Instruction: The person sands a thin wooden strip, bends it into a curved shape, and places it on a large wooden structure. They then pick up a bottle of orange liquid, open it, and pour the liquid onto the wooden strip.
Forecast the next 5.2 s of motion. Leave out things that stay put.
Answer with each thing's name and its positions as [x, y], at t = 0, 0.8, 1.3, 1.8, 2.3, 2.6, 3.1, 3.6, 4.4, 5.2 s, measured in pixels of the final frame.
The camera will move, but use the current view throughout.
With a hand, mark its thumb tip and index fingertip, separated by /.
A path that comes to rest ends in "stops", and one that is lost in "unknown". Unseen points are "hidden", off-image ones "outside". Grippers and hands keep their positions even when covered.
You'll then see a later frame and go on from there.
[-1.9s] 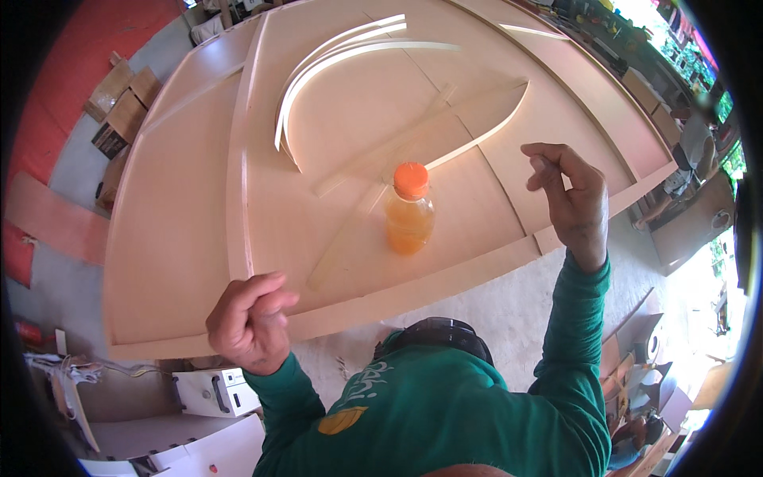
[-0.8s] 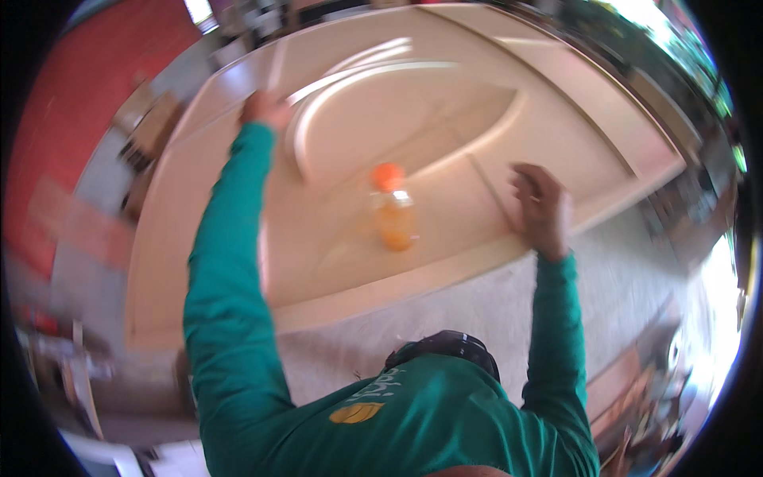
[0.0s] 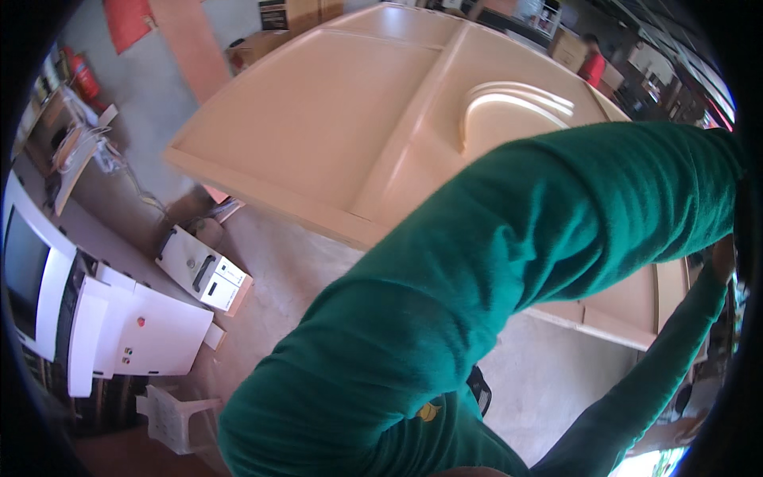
plastic bottle of orange liquid with orange cap: hidden [530, 218] [556, 422] [534, 434] [483, 381] [513, 389] [556, 438] [553, 438] [548, 428] [549, 426]
thin flexible wooden strip: hidden hidden [573, 468] [553, 470] outside outside [573, 457] [575, 450] [569, 449] [567, 450]

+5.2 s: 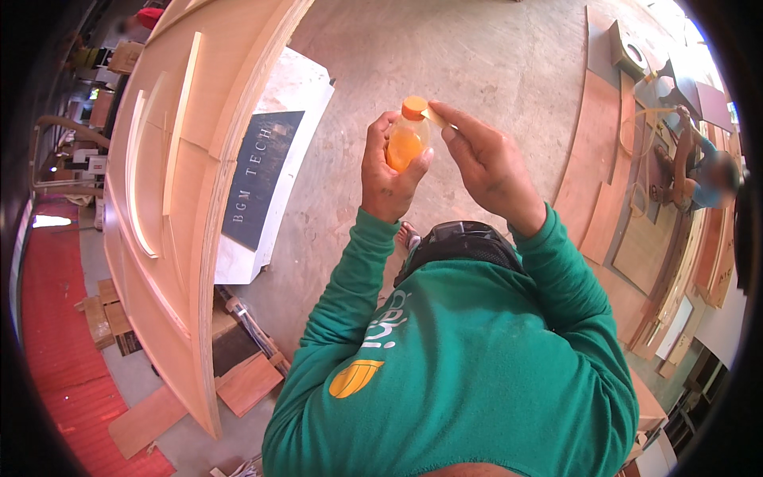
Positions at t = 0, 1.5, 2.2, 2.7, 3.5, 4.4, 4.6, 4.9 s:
plastic bottle of orange liquid with orange cap: [407, 140] [435, 138] [415, 133] [443, 89] [310, 59] [282, 97] [293, 92] [321, 65]
thin flexible wooden strip: [439, 120] [488, 209] [479, 201] [418, 179] [428, 80] [401, 116] [429, 123] [365, 152]
left hand: [429, 154]/[400, 117] [446, 157]/[434, 106] [425, 150]/[429, 111] [421, 105]/[480, 107] [328, 74]/[314, 9] [240, 79]/[271, 39] [239, 68]/[272, 33] [312, 57]/[304, 15]
right hand: [449, 135]/[438, 108] [473, 133]/[469, 103] [475, 147]/[458, 122] [459, 35]/[412, 47] [459, 58]/[436, 72] [427, 125]/[417, 133] [424, 142]/[414, 154] [440, 137]/[430, 146]

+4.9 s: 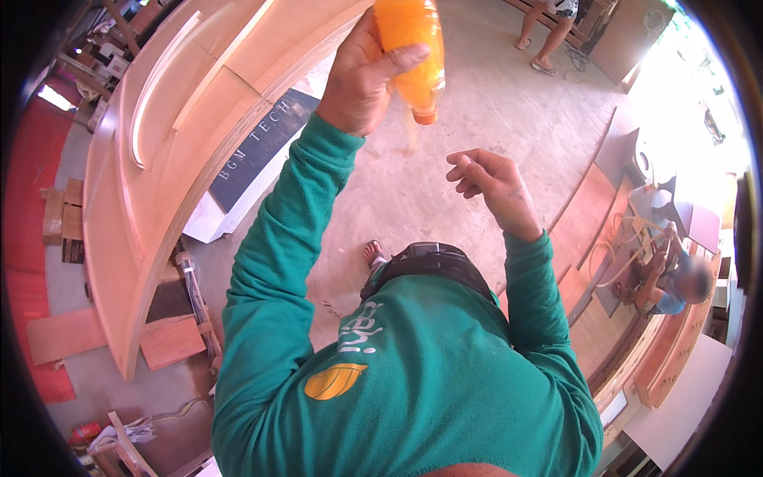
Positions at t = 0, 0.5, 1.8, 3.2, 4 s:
plastic bottle of orange liquid with orange cap: [412, 50] [398, 61] [427, 76] [420, 76] [429, 82]
thin flexible wooden strip: [411, 134] [430, 156] [467, 118] [479, 104] [473, 112]
left hand: [414, 39]/[417, 9] [359, 28]/[406, 5] [433, 37]/[438, 22] [337, 7]/[424, 10] [342, 7]/[436, 11]
right hand: [464, 157]/[450, 162] [473, 156]/[456, 170] [480, 108]/[451, 111] [486, 105]/[452, 104] [496, 108]/[461, 104]

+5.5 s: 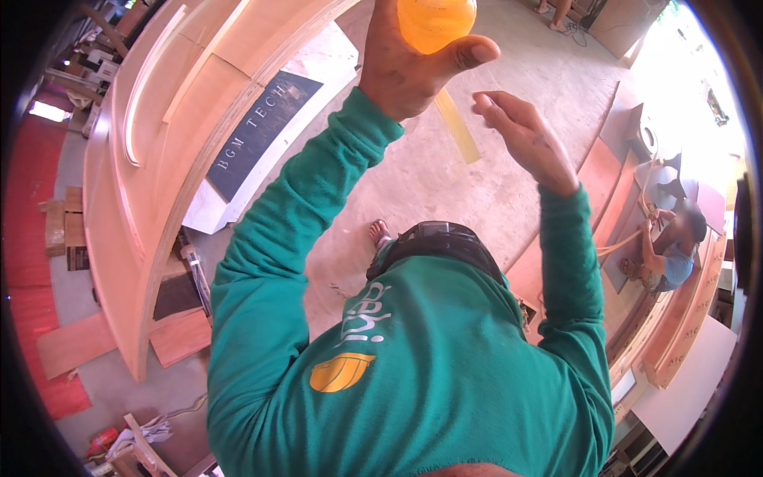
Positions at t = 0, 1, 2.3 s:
plastic bottle of orange liquid with orange cap: [436, 18] [406, 21] [251, 103]
thin flexible wooden strip: [455, 124] [355, 98] [393, 99]
left hand: [487, 52]/outside [460, 27]/[392, 3] [280, 78]/[242, 86]
right hand: [480, 99]/[473, 106] [432, 87]/[431, 81] [564, 80]/[560, 67]

